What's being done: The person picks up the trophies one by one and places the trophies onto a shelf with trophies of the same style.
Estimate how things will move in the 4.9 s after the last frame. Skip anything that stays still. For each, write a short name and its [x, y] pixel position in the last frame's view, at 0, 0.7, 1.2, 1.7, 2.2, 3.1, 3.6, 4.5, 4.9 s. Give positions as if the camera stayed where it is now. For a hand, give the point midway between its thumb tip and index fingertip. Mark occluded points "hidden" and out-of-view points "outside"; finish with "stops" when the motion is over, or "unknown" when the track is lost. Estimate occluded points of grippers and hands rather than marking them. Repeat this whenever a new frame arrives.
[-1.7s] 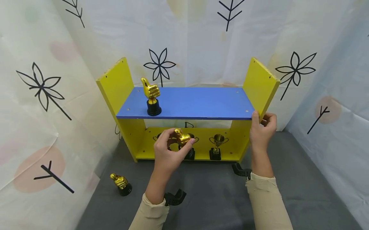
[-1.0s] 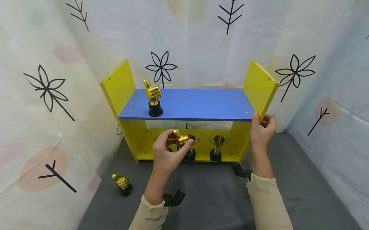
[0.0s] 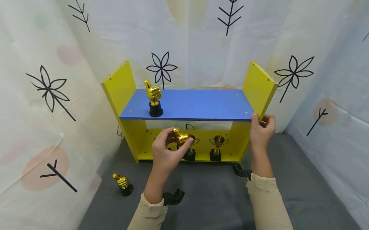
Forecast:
gold thumbs-up trophy with black base: [182, 140] [181, 138] [183, 135] [186, 130] [186, 126] [189, 120] [190, 115] [189, 108] [189, 105]
left hand: [185, 137] [184, 135] [186, 133] [188, 127] [189, 122] [192, 116] [194, 110] [192, 102] [192, 99]

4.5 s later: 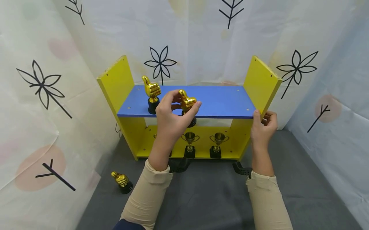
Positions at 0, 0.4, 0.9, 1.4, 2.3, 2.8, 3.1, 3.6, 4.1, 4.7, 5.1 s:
gold thumbs-up trophy with black base: [189, 106] [189, 103] [189, 100] [190, 97] stops
left hand: [192, 99] [193, 97] [193, 93] [192, 90] [193, 87] [193, 90] [189, 96] [187, 105] [176, 111] [166, 120] [163, 125]

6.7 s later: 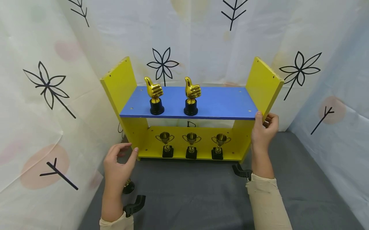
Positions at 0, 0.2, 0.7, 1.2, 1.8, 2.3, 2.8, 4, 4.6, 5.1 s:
gold thumbs-up trophy with black base: [126, 183] [126, 183] [126, 183] [126, 183] [126, 183] [126, 183] [126, 183] [123, 180] [124, 179] [132, 177]
left hand: [133, 148] [131, 152] [126, 159] [121, 163] [119, 167] [120, 171] [123, 172] [126, 175] [127, 175] [134, 171]

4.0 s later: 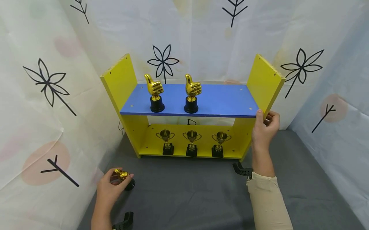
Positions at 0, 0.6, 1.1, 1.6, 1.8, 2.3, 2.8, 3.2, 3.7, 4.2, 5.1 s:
gold thumbs-up trophy with black base: [123, 177] [124, 177] [132, 174] [141, 170] [145, 168] [156, 165] [163, 165] [167, 163] [171, 162] [173, 159] [178, 155]
left hand: [126, 173] [128, 172] [135, 169] [144, 164] [148, 164] [160, 162] [165, 160] [168, 162] [173, 160] [175, 157] [180, 153]

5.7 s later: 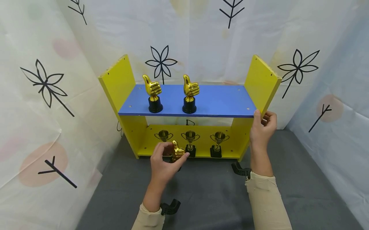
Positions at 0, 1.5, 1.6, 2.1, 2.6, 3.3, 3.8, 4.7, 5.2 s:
gold thumbs-up trophy with black base: [179, 154] [188, 148] [188, 148] [192, 145] [194, 142] [197, 137] [200, 135] [206, 130] [208, 126]
left hand: [180, 152] [189, 146] [190, 145] [195, 142] [196, 139] [199, 134] [202, 132] [209, 127] [211, 124]

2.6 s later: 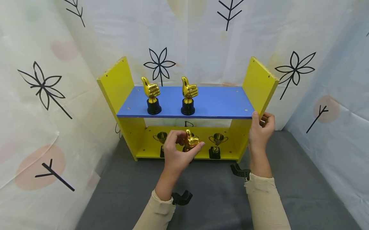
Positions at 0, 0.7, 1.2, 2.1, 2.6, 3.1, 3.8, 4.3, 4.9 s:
gold thumbs-up trophy with black base: [193, 143] [196, 139] [199, 136] [204, 131] [207, 127] [211, 123] [217, 119] [220, 115] [222, 109]
left hand: [195, 141] [198, 136] [201, 134] [207, 129] [210, 125] [213, 121] [219, 116] [223, 112] [225, 106]

